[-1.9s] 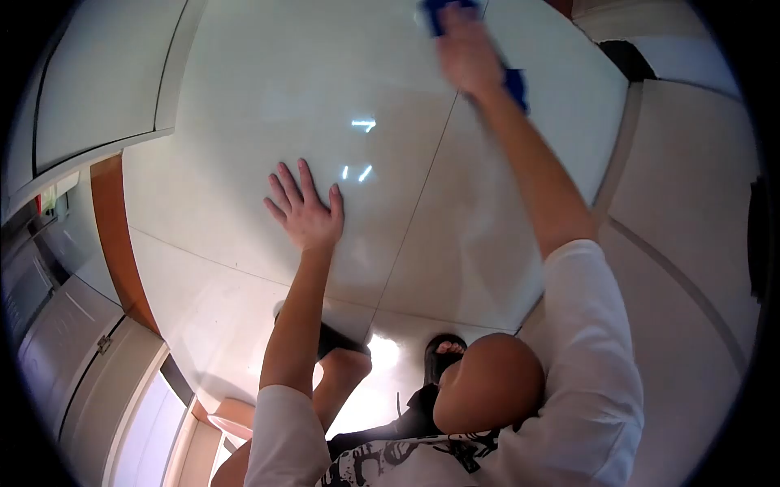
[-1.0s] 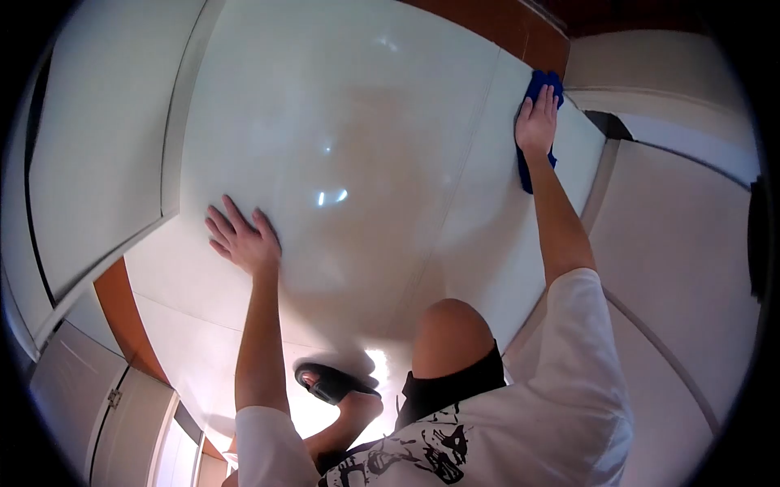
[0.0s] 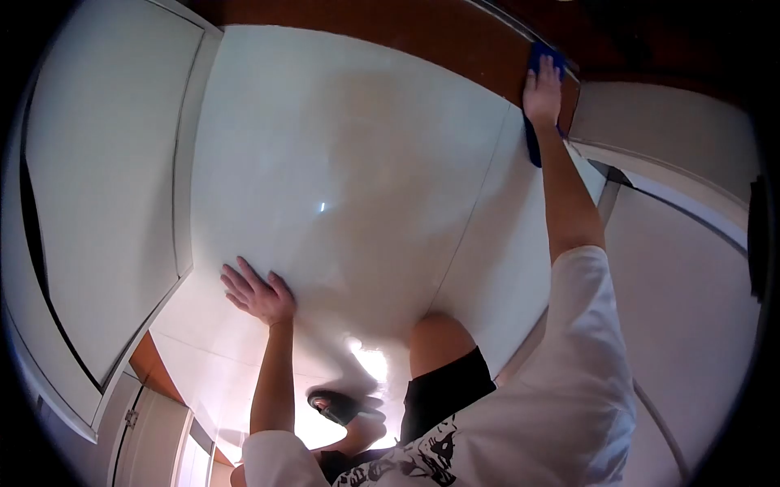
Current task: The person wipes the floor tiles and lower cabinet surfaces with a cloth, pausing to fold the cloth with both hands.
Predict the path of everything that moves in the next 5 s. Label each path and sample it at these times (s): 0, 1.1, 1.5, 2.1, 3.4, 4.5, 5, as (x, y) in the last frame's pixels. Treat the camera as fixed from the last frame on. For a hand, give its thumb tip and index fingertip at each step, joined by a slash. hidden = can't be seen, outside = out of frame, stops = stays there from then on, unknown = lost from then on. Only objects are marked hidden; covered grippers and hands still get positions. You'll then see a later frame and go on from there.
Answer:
blue cloth: (542, 97) (556, 106) (483, 46) (433, 25) (394, 93) (360, 15) (341, 16)
right hand: (531, 68)/(545, 53) (554, 80)/(570, 74) (462, 20)/(470, 1) (408, 19)/outside (389, 65)/(372, 33) outside outside

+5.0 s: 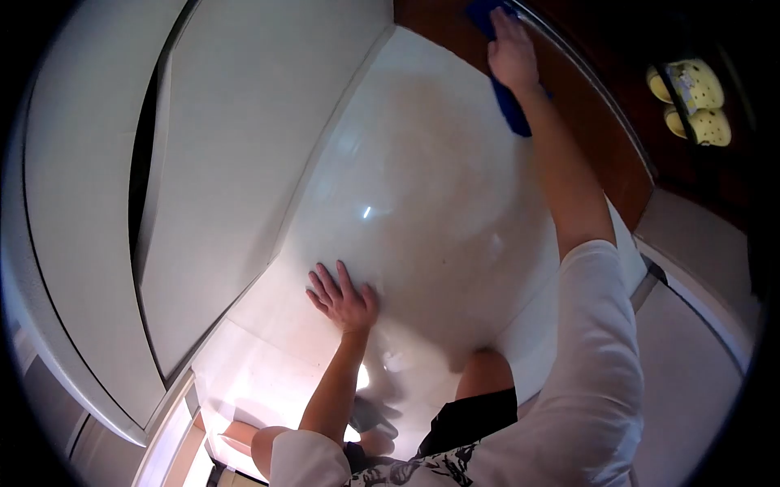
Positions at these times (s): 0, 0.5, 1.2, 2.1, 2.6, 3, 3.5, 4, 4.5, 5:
blue cloth: (503, 68) (461, 43) (402, 153) (539, 252) (554, 256) (523, 272) (343, 341) (445, 309) (554, 328) (466, 365)
left hand: (365, 284)/(335, 262) (366, 283)/(335, 262) (366, 285)/(337, 262) (365, 284)/(338, 261) (365, 285)/(337, 264) (344, 307)/(310, 287) (279, 363)/(253, 349) (407, 381)/(388, 371) (433, 390)/(418, 376) (429, 390)/(409, 378)
right hand: (492, 40)/(490, 11) outside (364, 168)/(341, 152) (534, 246)/(541, 217) (551, 235)/(565, 210) (520, 251)/(535, 224) (316, 353)/(301, 340) (432, 297)/(435, 279) (557, 314)/(573, 304) (459, 360)/(462, 347)

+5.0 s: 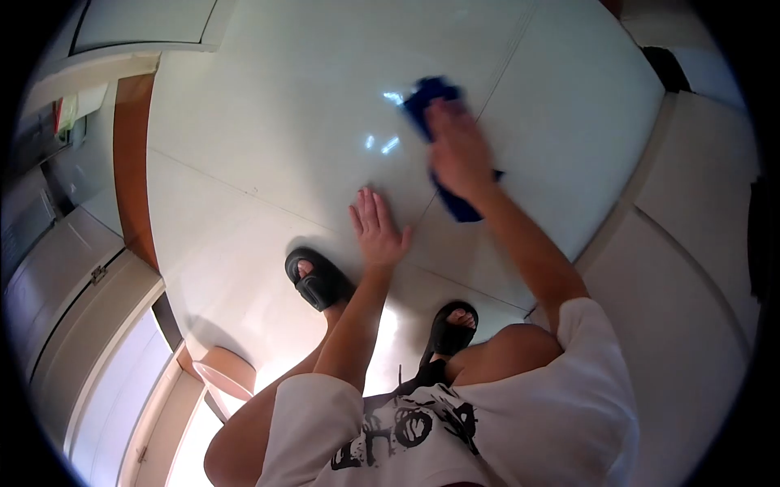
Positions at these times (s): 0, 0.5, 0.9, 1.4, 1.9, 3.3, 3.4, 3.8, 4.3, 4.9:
blue cloth: (450, 149) (589, 170) (563, 161) (336, 168) (384, 163) (346, 239) (391, 258) (385, 262) (372, 276) (495, 307)
left hand: (410, 222)/(375, 192) (415, 218)/(386, 183) (414, 229)/(397, 194) (263, 301)/(267, 272) (248, 262)/(220, 250) stops
right hand: (438, 144)/(432, 107) (596, 150)/(611, 135) (563, 141)/(585, 124) (316, 157)/(307, 126) (384, 148)/(375, 112) (351, 233)/(349, 205) (399, 252)/(410, 229) (383, 253)/(405, 236) (366, 273)/(381, 254) (507, 303)/(530, 299)

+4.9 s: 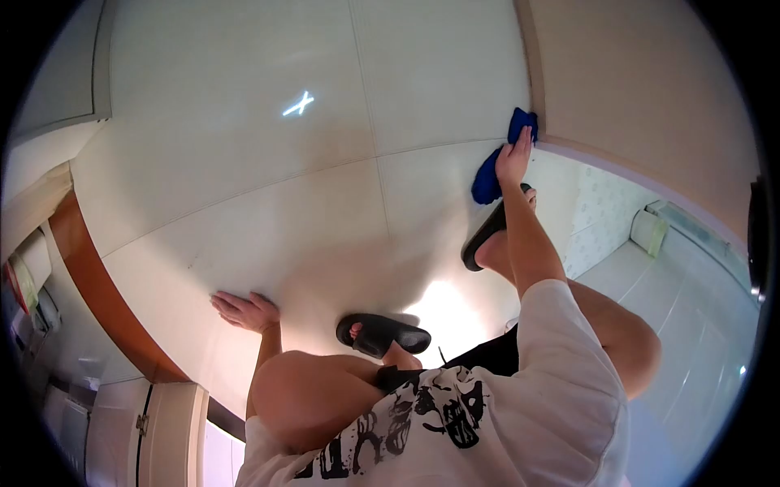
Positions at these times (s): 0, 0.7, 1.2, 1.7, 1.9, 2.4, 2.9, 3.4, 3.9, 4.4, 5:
blue cloth: (505, 156) (306, 189) (386, 152) (253, 203) (210, 214) (146, 257) (120, 233) (130, 281) (141, 292) (142, 299) (137, 289)
left hand: (250, 288)/(215, 292) (250, 290)/(216, 292) (246, 293)/(215, 295) (197, 335)/(182, 350) (192, 340)/(180, 352) (190, 337)/(177, 347) (190, 334)/(177, 346) unknown
right hand: (511, 142)/(526, 124) (295, 193)/(278, 165) (382, 144)/(385, 107) (248, 205)/(219, 185) (206, 212)/(177, 201) (145, 257)/(129, 265) (111, 236)/(94, 235) (128, 283)/(115, 287) (142, 293)/(130, 300) (140, 300)/(132, 310) (134, 290)/(124, 299)

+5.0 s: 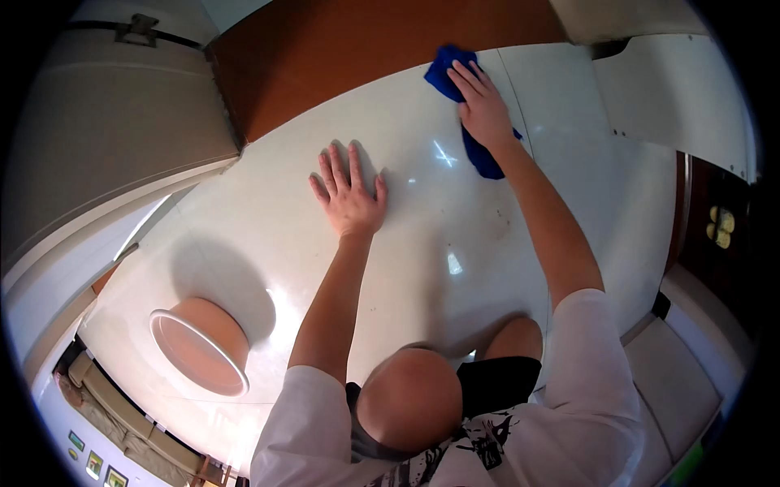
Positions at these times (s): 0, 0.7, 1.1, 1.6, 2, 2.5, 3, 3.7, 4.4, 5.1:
blue cloth: (473, 111) (448, 102) (447, 103) (445, 101) (464, 102) (577, 128) (475, 107) (556, 311) (558, 354) (521, 379)
right hand: (461, 97)/(449, 71) (442, 92)/(425, 71) (442, 93)/(425, 70) (444, 92)/(425, 68) (439, 102)/(429, 75) (572, 103)/(583, 89) (461, 94)/(468, 66) (575, 303)/(582, 312) (563, 345)/(577, 341) (505, 388)/(525, 379)

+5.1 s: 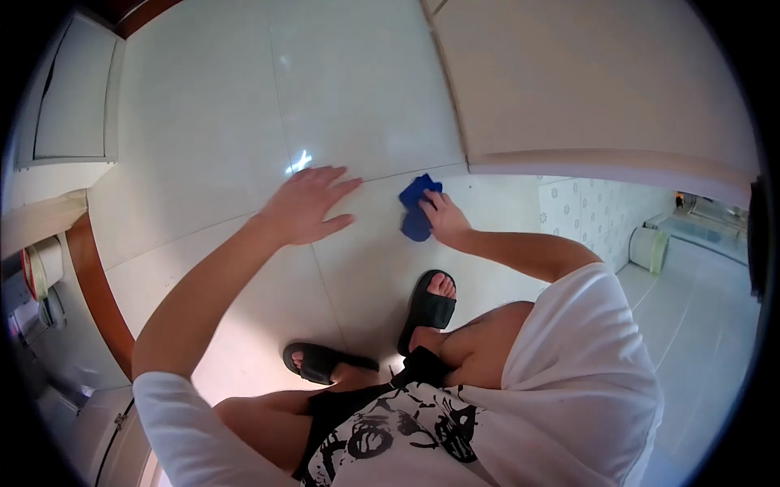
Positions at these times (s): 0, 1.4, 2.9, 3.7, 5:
blue cloth: (419, 206) (460, 172) (475, 129) (472, 135) (515, 108)
left hand: (346, 218)/(357, 178) (444, 181)/(455, 147) (482, 144)/(476, 118) (479, 152)/(472, 127) (520, 130)/(515, 98)
right hand: (426, 234)/(423, 199) (607, 176)/(599, 144) (603, 179)/(601, 151) (610, 180)/(602, 146) (604, 184)/(599, 155)

